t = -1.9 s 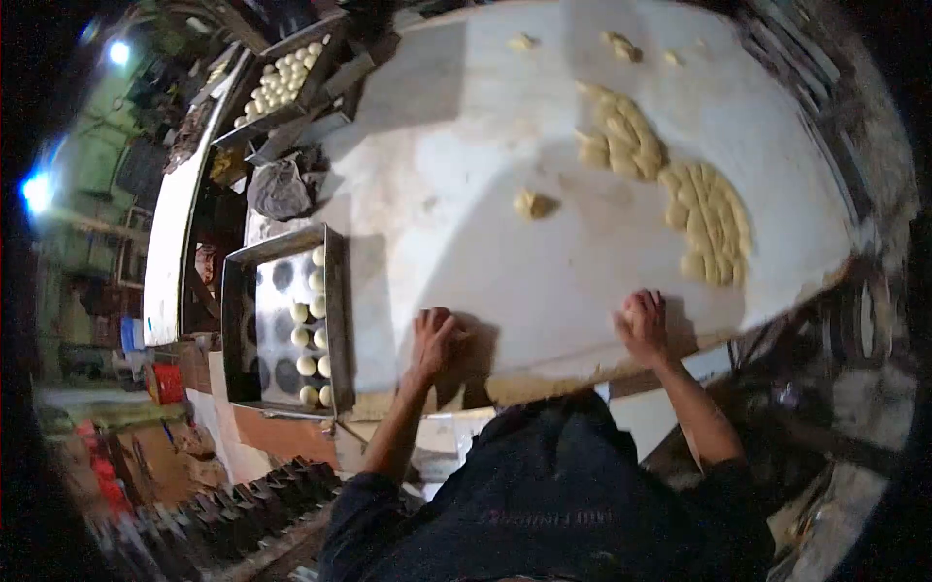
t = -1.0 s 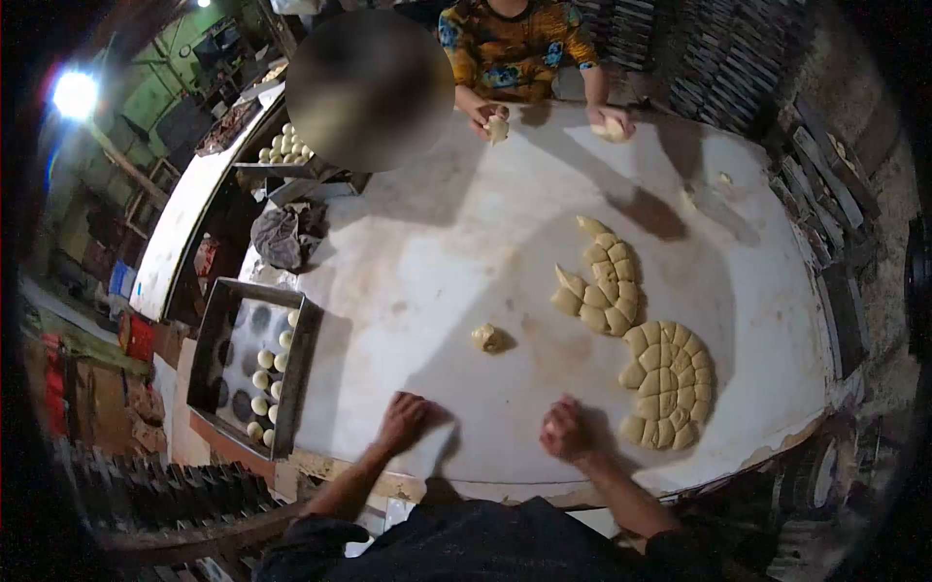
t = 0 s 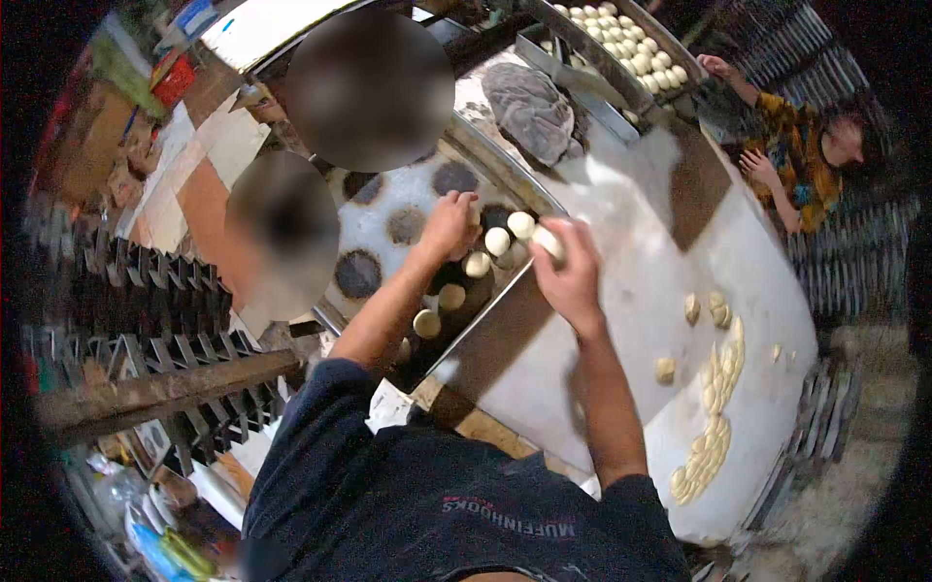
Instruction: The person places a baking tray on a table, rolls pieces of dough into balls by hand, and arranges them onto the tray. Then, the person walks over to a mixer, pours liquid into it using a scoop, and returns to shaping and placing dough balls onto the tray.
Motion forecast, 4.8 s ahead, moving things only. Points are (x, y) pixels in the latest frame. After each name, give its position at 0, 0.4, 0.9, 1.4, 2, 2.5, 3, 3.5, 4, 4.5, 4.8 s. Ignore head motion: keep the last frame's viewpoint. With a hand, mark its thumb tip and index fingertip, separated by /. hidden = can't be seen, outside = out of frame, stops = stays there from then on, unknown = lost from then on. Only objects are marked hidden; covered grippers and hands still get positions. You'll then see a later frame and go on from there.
dough ball: (548, 243) (499, 200) stops
dough ball: hidden hidden (683, 470) (672, 468) (571, 416) (636, 401) (609, 390) (607, 374) (332, 304) hidden hidden
dough ball: hidden hidden (676, 478) (665, 468) (600, 444) (645, 444) (654, 440) (662, 427) (503, 334) hidden hidden
left hand: (478, 224)/(471, 187) (600, 369)/(607, 344) (678, 484)/(685, 471) (675, 478)/(673, 467) (582, 416)/(580, 405) (640, 408)/(641, 391) (611, 384)/(616, 377) (610, 376)/(619, 368) (357, 298)/(353, 274) (497, 316)/(499, 277) (702, 450)/(710, 433)
right hand: (539, 245)/(550, 221) (619, 346)/(623, 342) (667, 503)/(668, 504) (667, 501)/(669, 503) (621, 445)/(626, 443) (651, 443)/(656, 442) (662, 435)/(666, 435) (665, 422)/(668, 420) (499, 344)/(503, 321) (612, 378)/(617, 376) (661, 470)/(662, 473)

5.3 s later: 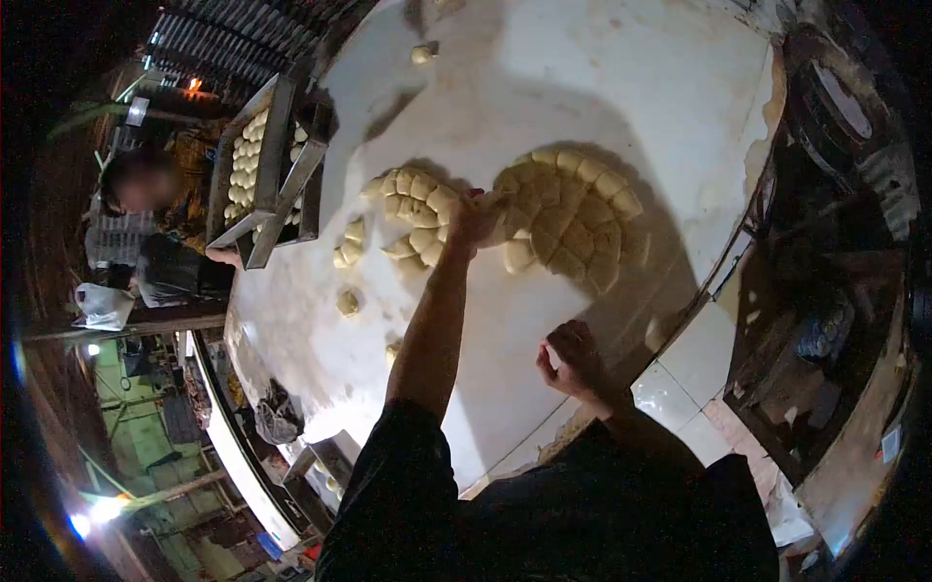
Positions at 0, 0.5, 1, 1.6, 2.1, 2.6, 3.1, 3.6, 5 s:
dough ball: (485, 218) (440, 402) (409, 465) (439, 430) (409, 423) (405, 433) (443, 410) (430, 487) (441, 466)
dough ball: (499, 227) (453, 396) (450, 434) (488, 390) (410, 330) (354, 300) (463, 390) (439, 478) (490, 391)
rough dough lump: (348, 301) (348, 301) (348, 301) (348, 301) (348, 301) (355, 305) (469, 364) (399, 352) (399, 352)
left hand: (509, 211)/(494, 192) (447, 397)/(441, 390) (408, 462)/(401, 458) (444, 419)/(429, 414) (404, 413)/(401, 409) (398, 416)/(392, 416) (434, 391)/(449, 387) (425, 480)/(424, 468) (438, 456)/(436, 451)
right hand: (547, 344)/(550, 340) (527, 376)/(534, 371) (439, 437)/(449, 406) (482, 390)/(480, 380) (393, 333)/(401, 329) (342, 307)/(344, 302) (438, 384)/(439, 379) (429, 481)/(413, 469) (475, 398)/(482, 390)

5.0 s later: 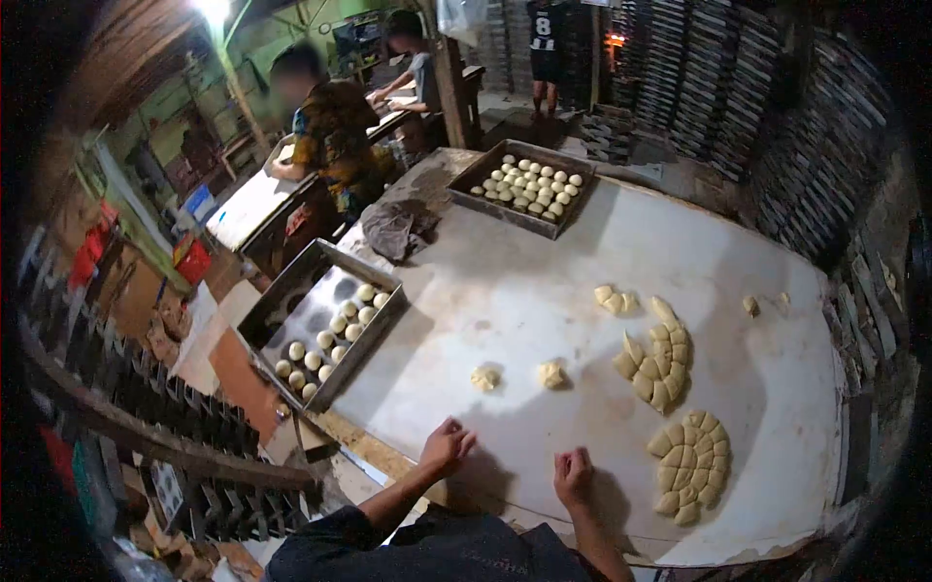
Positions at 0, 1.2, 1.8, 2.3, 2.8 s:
dough ball: (456, 442) (399, 415) (287, 311) hidden hidden
dough ball: (571, 467) (572, 469) (297, 300) hidden hidden
left hand: (469, 438)/(470, 433) (421, 431)/(429, 414) (314, 334)/(305, 317) (584, 437)/(593, 422) (690, 439)/(677, 428)
right hand: (559, 458)/(568, 461) (566, 462)/(568, 461) (319, 322)/(320, 309) (567, 456)/(574, 453) (615, 468)/(619, 474)

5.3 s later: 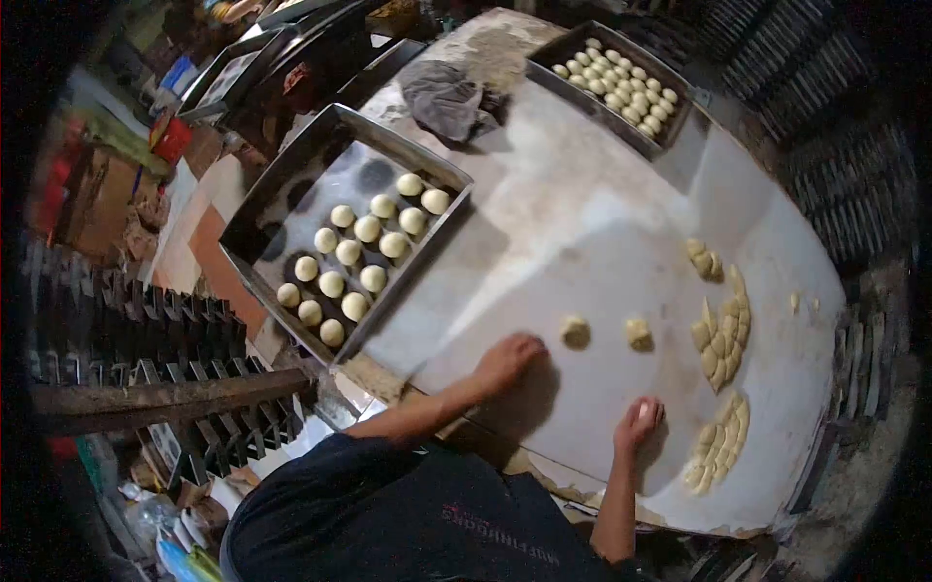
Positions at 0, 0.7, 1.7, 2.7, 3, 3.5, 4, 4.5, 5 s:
dough ball: (523, 354) (363, 187) hidden (360, 183) stops
dough ball: (645, 412) (387, 175) hidden (386, 167) stops
dough ball: hidden hidden (699, 425) (474, 361) (521, 332) (531, 328) (518, 307) (303, 282) (261, 263)
dough ball: hidden hidden (692, 436) (625, 433) (650, 426) (650, 396) (658, 383) (560, 329) (291, 241)
left hand: (531, 362)/(540, 347) (363, 191)/(347, 155) (710, 429)/(702, 419) (484, 369)/(488, 354) (537, 345)/(535, 321) (542, 335)/(544, 320) (536, 313)/(538, 301) (321, 280)/(318, 254) (276, 260)/(265, 238)
right hand: (644, 399)/(647, 396) (374, 177)/(375, 159) (660, 464)/(662, 468) (638, 435)/(637, 432) (644, 420)/(653, 423) (654, 394)/(658, 392) (657, 369)/(662, 370) (539, 327)/(537, 326) (321, 270)/(321, 254)

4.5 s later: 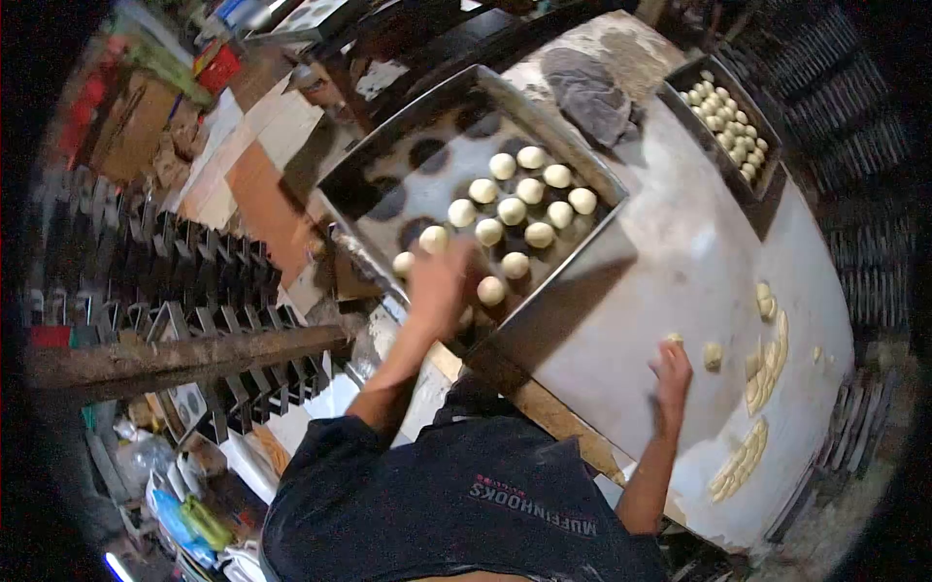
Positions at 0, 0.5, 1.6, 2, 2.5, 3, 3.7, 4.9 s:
dough ball: (449, 272) (375, 235) (388, 237) stops
dough ball: (671, 354) (414, 214) stops
dough ball: hidden hidden (712, 423) (644, 387) (544, 357) (563, 373) (616, 307) (471, 180)
dough ball: hidden hidden (706, 415) (635, 387) (679, 471) (661, 455) (715, 413) (665, 353)
left hand: (476, 275)/(479, 246) (399, 236)/(386, 206) (725, 446)/(735, 426) (663, 413)/(660, 403) (577, 369)/(589, 361) (615, 389)/(622, 380) (656, 325)/(659, 317) (551, 197)/(534, 153)
right hand: (662, 352)/(657, 349) (479, 265)/(481, 246) (700, 471)/(702, 470) (656, 425)/(652, 424) (686, 456)/(689, 457) (686, 456)/(691, 455) (721, 402)/(724, 404) (684, 343)/(688, 342)

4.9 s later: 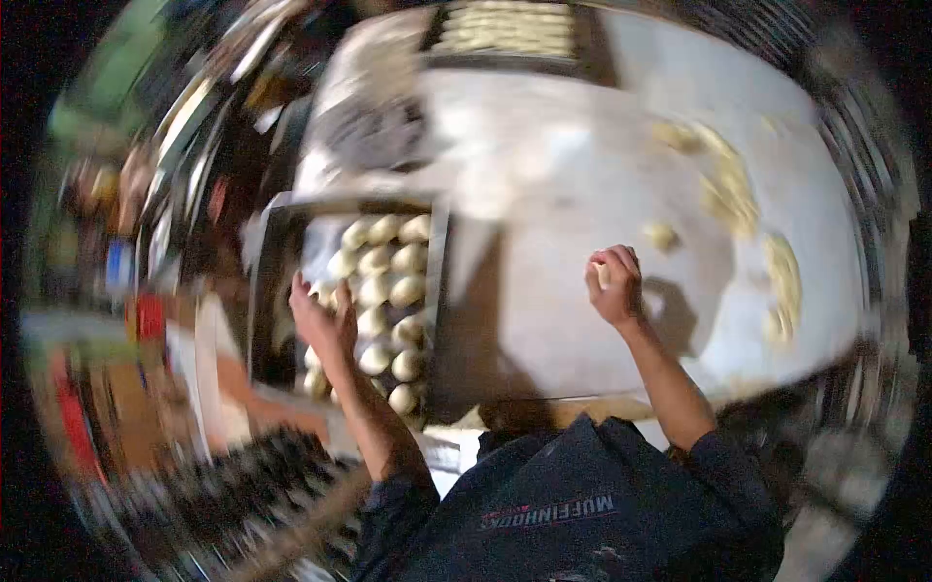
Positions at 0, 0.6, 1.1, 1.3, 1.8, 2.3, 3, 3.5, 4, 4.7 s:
dough ball: (323, 297) hidden hidden hidden (312, 324) (312, 324) (312, 324) (312, 324) (312, 324) hidden
dough ball: (603, 274) hidden hidden hidden (321, 293) (321, 293) (321, 293) (321, 293) hidden hidden
dough ball: hidden (764, 262) (749, 266) (706, 294) (600, 352) (602, 309) (588, 365) (576, 358) (317, 261) hidden
dough ball: hidden (770, 272) (758, 271) (720, 289) (660, 344) (728, 323) (728, 337) (728, 325) (334, 230) hidden
left hand: (354, 275)/(313, 260) (774, 256)/(761, 253) (761, 277)/(749, 259) (714, 300)/(702, 280) (608, 353)/(596, 339) (620, 314)/(613, 296) (593, 347)/(593, 337) (583, 359)/(587, 333) (322, 254)/(311, 242) (745, 248)/(746, 217)
right hand: (591, 265)/(594, 261) (752, 337)/(757, 336) (756, 336)/(758, 338) (752, 339)/(753, 339) (675, 336)/(685, 327) (715, 321)/(724, 319) (718, 327)/(722, 322) (718, 318)/(719, 316) (333, 236)/(328, 215) (733, 330)/(738, 329)

